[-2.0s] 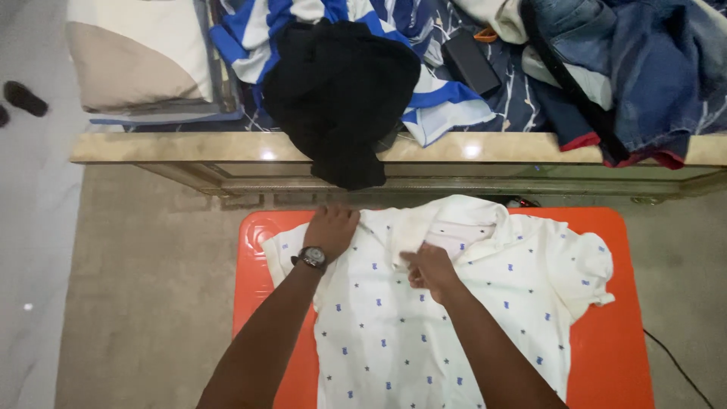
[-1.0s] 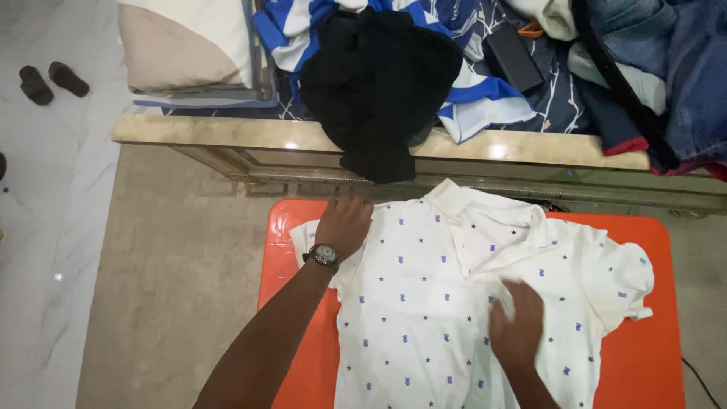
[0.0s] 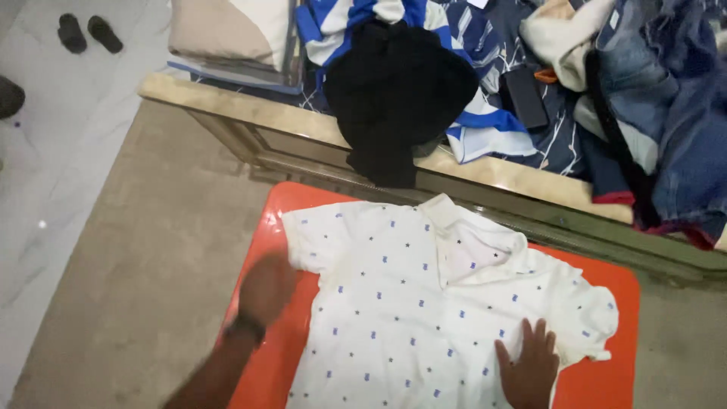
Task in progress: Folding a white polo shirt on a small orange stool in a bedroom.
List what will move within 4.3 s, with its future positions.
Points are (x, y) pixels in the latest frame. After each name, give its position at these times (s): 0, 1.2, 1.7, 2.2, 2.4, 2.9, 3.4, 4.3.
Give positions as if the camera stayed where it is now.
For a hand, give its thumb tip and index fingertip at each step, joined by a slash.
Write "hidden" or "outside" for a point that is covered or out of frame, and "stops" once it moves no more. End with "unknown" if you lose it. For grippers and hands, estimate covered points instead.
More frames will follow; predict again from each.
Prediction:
white patterned polo shirt: (426, 347) (423, 363) (428, 363) (402, 377) (422, 366) (438, 374) (428, 381) (420, 355)
left hand: (289, 267)/(284, 267) outside outside outside outside outside outside outside
right hand: (498, 341)/(528, 320) outside outside outside outside outside outside outside

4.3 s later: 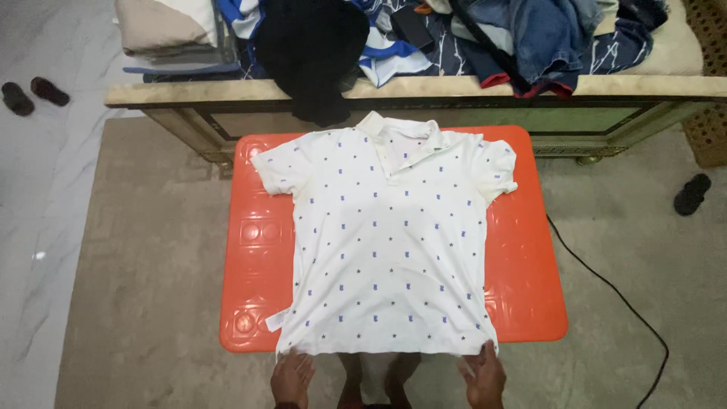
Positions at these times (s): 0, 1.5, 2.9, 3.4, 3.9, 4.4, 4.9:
white patterned polo shirt: (389, 233) (386, 232) hidden (380, 234) (396, 216) (395, 221) (400, 224)
left hand: (290, 354)/(295, 351) (285, 346)/(277, 349) unknown
right hand: (486, 346)/(479, 346) (482, 337)/(496, 338) (519, 245)/(525, 239) (520, 187)/(517, 184) (537, 154)/(539, 158) (513, 166)/(516, 167) (517, 162)/(525, 159)

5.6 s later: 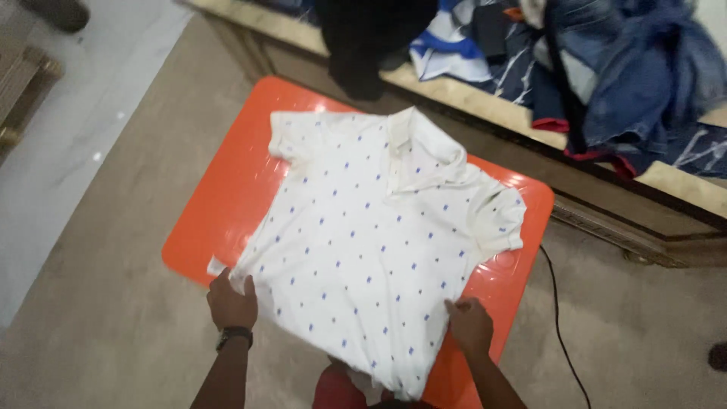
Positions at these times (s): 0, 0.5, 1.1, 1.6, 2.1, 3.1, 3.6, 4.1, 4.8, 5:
white patterned polo shirt: (369, 239) (363, 244) (364, 245) (359, 239) (360, 247) (364, 256) (362, 265) (362, 265) (369, 249) (365, 255)
left hand: (250, 279)/(226, 270) (249, 248)/(239, 248) (278, 183)/(271, 185) (259, 274)/(257, 256) (230, 315)/(241, 305) (214, 321)/(213, 317) (217, 320)/(209, 320) (220, 254)/(215, 256) (280, 154)/(277, 162) (281, 158)/(283, 159)
right hand: (446, 302)/(458, 307) (446, 324)/(450, 329) (478, 274)/(477, 283) (404, 351)/(426, 342) (398, 401)/(401, 382) outside outside unknown

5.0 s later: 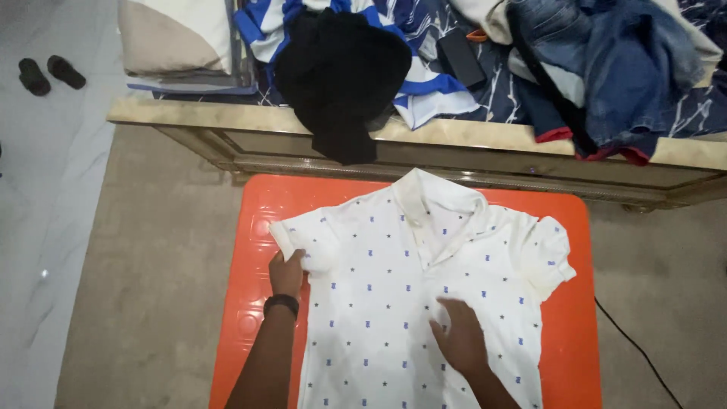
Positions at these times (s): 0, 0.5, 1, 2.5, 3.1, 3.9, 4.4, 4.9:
white patterned polo shirt: (423, 316) (430, 326) (425, 323) (426, 323) (413, 322) (416, 328) (407, 327) (408, 327)
left hand: (300, 251)/(302, 250) (349, 323)/(352, 311) (364, 325)/(365, 314) (517, 240)/(508, 241) (490, 259)/(483, 254) (509, 294)/(491, 271) (503, 324)/(487, 276) (501, 314)/(497, 293)
right hand: (431, 324)/(439, 299) (390, 276)/(393, 270) (407, 317)/(409, 308) (539, 300)/(558, 278) (532, 304)/(531, 298) (532, 318)/(529, 303) (519, 324)/(513, 321) (511, 327)/(513, 321)

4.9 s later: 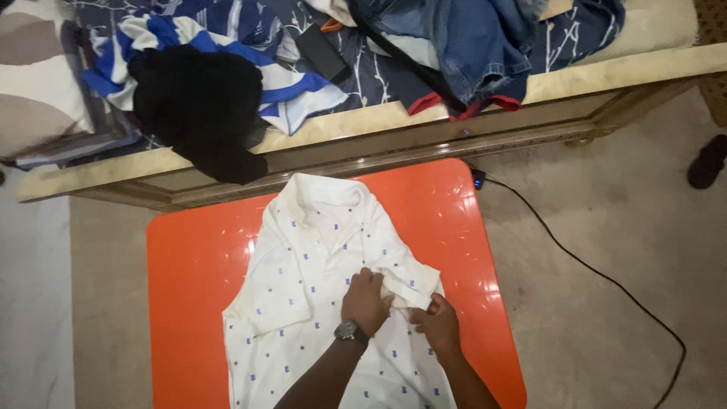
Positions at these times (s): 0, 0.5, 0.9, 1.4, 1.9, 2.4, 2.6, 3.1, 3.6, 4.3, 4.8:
white patterned polo shirt: (332, 324) (333, 324) (336, 320) (331, 324) (326, 319) (321, 308) (314, 303) (316, 303) (312, 302) (316, 298) (323, 300)
left hand: (388, 297)/(381, 278) (371, 292)/(366, 277) (362, 300)/(357, 298) (359, 289)/(351, 282) (309, 239)/(306, 236) (312, 232)/(306, 232) (297, 191)/(288, 204) (301, 203)/(291, 193) (314, 193)/(308, 190) (296, 184)/(294, 191) (289, 184)/(287, 193)
right hand: (412, 306)/(419, 299) (416, 298)/(422, 295) (423, 291)/(429, 294) (414, 300)/(418, 295) (344, 276)/(348, 266) (332, 228)/(338, 231) (317, 226)/(322, 221) (328, 218)/(342, 198) (311, 232)/(309, 225) (337, 195)/(344, 194) (329, 190)/(341, 184)

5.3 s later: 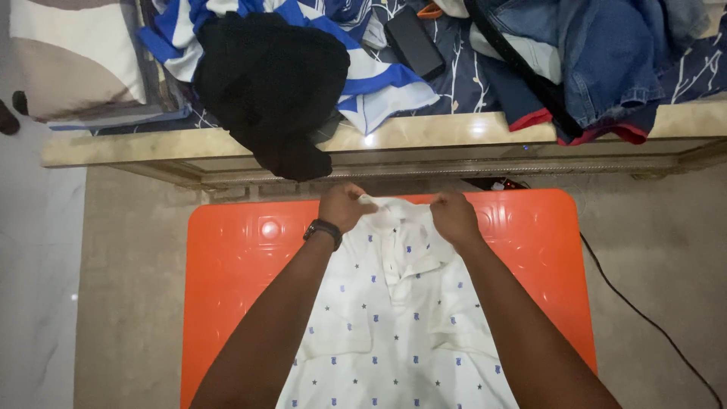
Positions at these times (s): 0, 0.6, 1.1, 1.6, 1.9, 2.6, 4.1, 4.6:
left hand: (374, 207)/(361, 199) (360, 198)/(356, 199) (346, 197)/(353, 195) (357, 211)/(358, 207) (345, 210)/(347, 202) (364, 209)/(359, 194) (385, 222)/(377, 212) (335, 299)/(325, 282)
right hand: (434, 204)/(432, 203) (433, 202)/(432, 208) (441, 201)/(444, 198) (431, 234)/(437, 218) (451, 221)/(458, 224) (441, 220)/(453, 222) (428, 223)/(428, 221) (466, 299)/(477, 278)

